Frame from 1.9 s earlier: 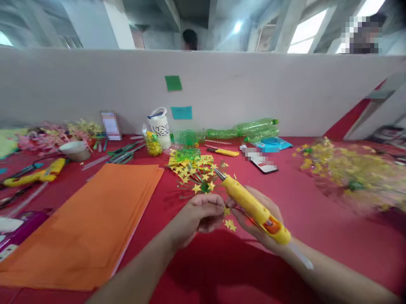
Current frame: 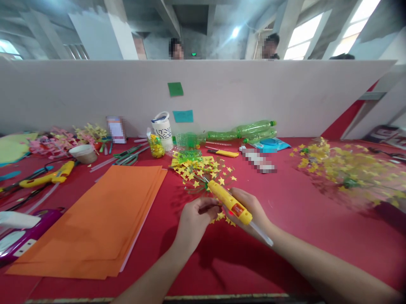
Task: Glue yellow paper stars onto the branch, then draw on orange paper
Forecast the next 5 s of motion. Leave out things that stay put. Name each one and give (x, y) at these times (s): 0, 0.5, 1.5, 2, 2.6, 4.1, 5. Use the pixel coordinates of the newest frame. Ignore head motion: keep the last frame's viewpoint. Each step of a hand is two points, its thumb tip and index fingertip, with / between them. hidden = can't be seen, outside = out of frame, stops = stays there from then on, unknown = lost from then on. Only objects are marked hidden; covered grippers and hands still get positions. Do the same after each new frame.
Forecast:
yellow hot glue gun: (229, 202) (227, 203) (226, 202) (239, 195) (255, 171) (254, 167) (264, 165)
left hand: (220, 207)/(219, 204) (219, 206)/(220, 206) (218, 206)/(218, 204) (213, 203)/(211, 197) (180, 170)/(181, 168) (188, 167)/(185, 171) (224, 225)/(229, 228)
right hand: (226, 210)/(234, 210) (224, 210)/(232, 211) (221, 210)/(229, 209) (229, 204)/(237, 202) (244, 177)/(243, 173) (243, 171)/(241, 167) (251, 168)/(248, 168)

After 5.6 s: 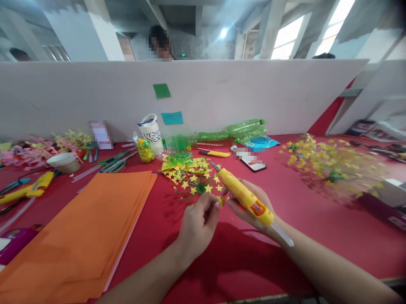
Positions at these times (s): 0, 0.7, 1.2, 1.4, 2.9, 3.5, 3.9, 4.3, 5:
yellow hot glue gun: (245, 197) (240, 199) (242, 202) (241, 204) hidden (244, 209) (245, 201) (232, 205) (224, 208)
yellow paper star: (220, 201) (221, 203) (220, 200) (221, 202) (197, 179) (219, 202) (210, 188) (203, 209) (205, 207)
left hand: (218, 205)/(218, 211) (221, 209)/(221, 207) (218, 204)/(221, 209) (219, 206)/(222, 211) (196, 188)/(198, 189) (218, 203)/(214, 211) (211, 194)/(210, 203) (205, 209)/(207, 202) (206, 208)/(206, 208)
right hand: (229, 200)/(227, 195) (229, 202)/(235, 200) (227, 206)/(232, 203) (226, 207)/(231, 205) unknown

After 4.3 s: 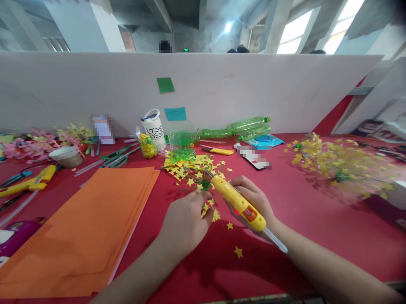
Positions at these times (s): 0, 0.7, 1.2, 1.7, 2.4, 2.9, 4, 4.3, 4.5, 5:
yellow hot glue gun: (238, 203) (229, 206) (227, 202) (226, 201) (232, 200) (254, 181) (252, 167) (255, 167) (254, 168) (247, 182)
yellow paper star: (239, 252) (239, 252) (239, 252) (239, 252) (239, 252) (239, 252) (239, 252) (240, 256) (237, 249) (231, 233)
left hand: (210, 206)/(211, 199) (210, 205)/(210, 205) (212, 207)/(212, 208) (214, 205)/(212, 206) (211, 202)/(214, 200) (201, 197)/(202, 194) (228, 237)/(230, 233) (241, 254)/(234, 255) (241, 250)/(233, 252) (239, 247)/(235, 246)
right hand: (229, 200)/(229, 202) (224, 207)/(222, 203) (224, 203)/(224, 203) (222, 204)/(224, 203) (226, 202)/(227, 200) (236, 186)/(237, 184) (241, 171)/(240, 172) (241, 170)/(242, 172) (240, 171)/(241, 173) (235, 186)/(239, 187)

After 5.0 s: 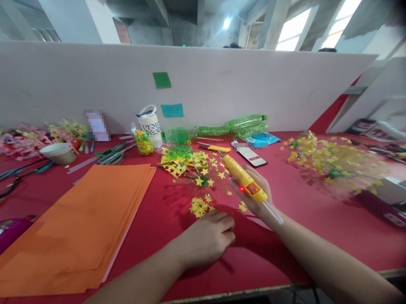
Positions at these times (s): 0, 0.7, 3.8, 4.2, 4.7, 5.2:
yellow hot glue gun: (244, 178) (238, 214) (229, 201) (240, 202) (237, 206) (240, 196)
yellow paper star: (227, 229) (218, 206) (194, 180) (212, 199) (212, 203) (206, 199)
left hand: (235, 242)/(231, 241) (218, 201)/(219, 207) (191, 187)/(193, 185) (210, 198)/(209, 203) (212, 202)/(210, 208) (207, 204)/(209, 192)
right hand: (231, 183)/(235, 183) (222, 217)/(224, 210) (218, 208)/(225, 213) (223, 201)/(220, 199) (223, 201)/(223, 202) (227, 196)/(228, 195)

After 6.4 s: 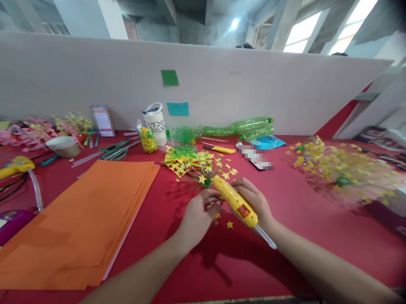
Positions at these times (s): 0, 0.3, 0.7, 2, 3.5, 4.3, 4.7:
yellow hot glue gun: (234, 201) (232, 202) (234, 204) (251, 204) hidden (249, 208) (243, 207)
yellow paper star: (230, 225) (230, 225) (230, 225) (230, 225) (226, 202) (221, 203) (200, 181)
left hand: (222, 203)/(222, 198) (221, 202)/(222, 199) (222, 201)/(222, 199) (217, 206)/(220, 196) (223, 203)/(223, 208) (218, 204)/(218, 209) (197, 186)/(198, 189)
right hand: (230, 201)/(229, 199) (229, 202)/(227, 199) (231, 202)/(229, 198) (238, 203)/(244, 207) unknown

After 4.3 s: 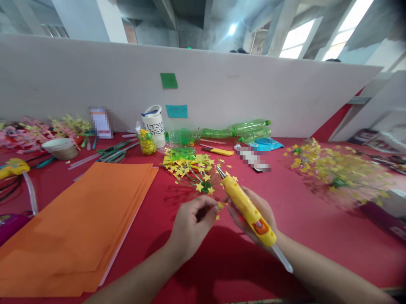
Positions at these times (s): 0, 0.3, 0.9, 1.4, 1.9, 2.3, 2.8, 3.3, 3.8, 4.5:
yellow hot glue gun: (248, 210) (242, 209) (237, 209) (239, 208) (246, 215) (248, 212) (241, 208) (236, 208) (229, 206) (227, 203)
yellow paper star: (220, 205) (199, 183) (200, 184) (200, 184) (219, 208) (218, 208) (211, 204) (211, 204) hidden hidden
left hand: (217, 206)/(217, 211) (196, 188)/(197, 191) (197, 189)/(198, 191) (197, 191)/(199, 190) (217, 209)/(215, 215) (213, 205)/(212, 212) (207, 208)/(212, 206) (213, 209)/(218, 199) (216, 206)/(219, 202) (217, 207)/(221, 202)
right hand: (230, 211)/(233, 207) (229, 219)/(231, 217) (224, 217)/(228, 216) (226, 214)/(230, 215) (228, 208)/(223, 207) (230, 207)/(227, 206) (226, 208)/(227, 208) (226, 209)/(227, 208) (224, 210)/(224, 206) (222, 208)/(222, 203)

